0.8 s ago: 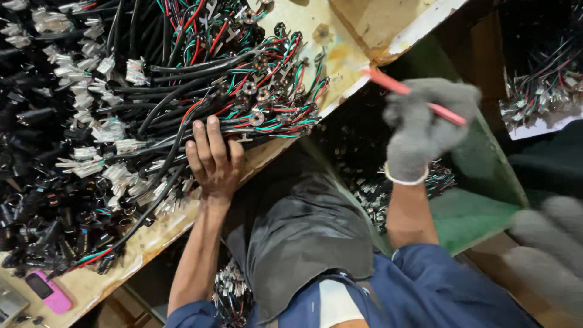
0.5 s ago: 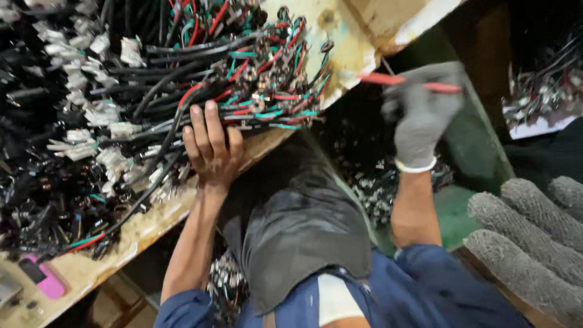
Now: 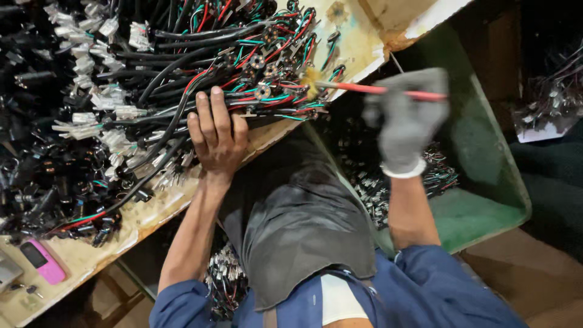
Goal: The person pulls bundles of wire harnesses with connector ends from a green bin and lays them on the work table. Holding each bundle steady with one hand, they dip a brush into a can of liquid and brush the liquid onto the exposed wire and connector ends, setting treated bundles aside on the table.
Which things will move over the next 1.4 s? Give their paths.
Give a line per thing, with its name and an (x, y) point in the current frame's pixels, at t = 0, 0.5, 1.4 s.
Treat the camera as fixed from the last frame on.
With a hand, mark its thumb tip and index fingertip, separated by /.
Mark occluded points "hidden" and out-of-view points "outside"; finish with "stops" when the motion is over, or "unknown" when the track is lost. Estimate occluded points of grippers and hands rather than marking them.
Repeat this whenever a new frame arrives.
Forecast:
red-handled brush: (375, 89) (344, 99) hidden
left hand: (232, 111)/(230, 111) (234, 107)/(230, 109) (244, 110)/(238, 101)
right hand: (400, 76)/(397, 88) (354, 91)/(365, 98) unknown

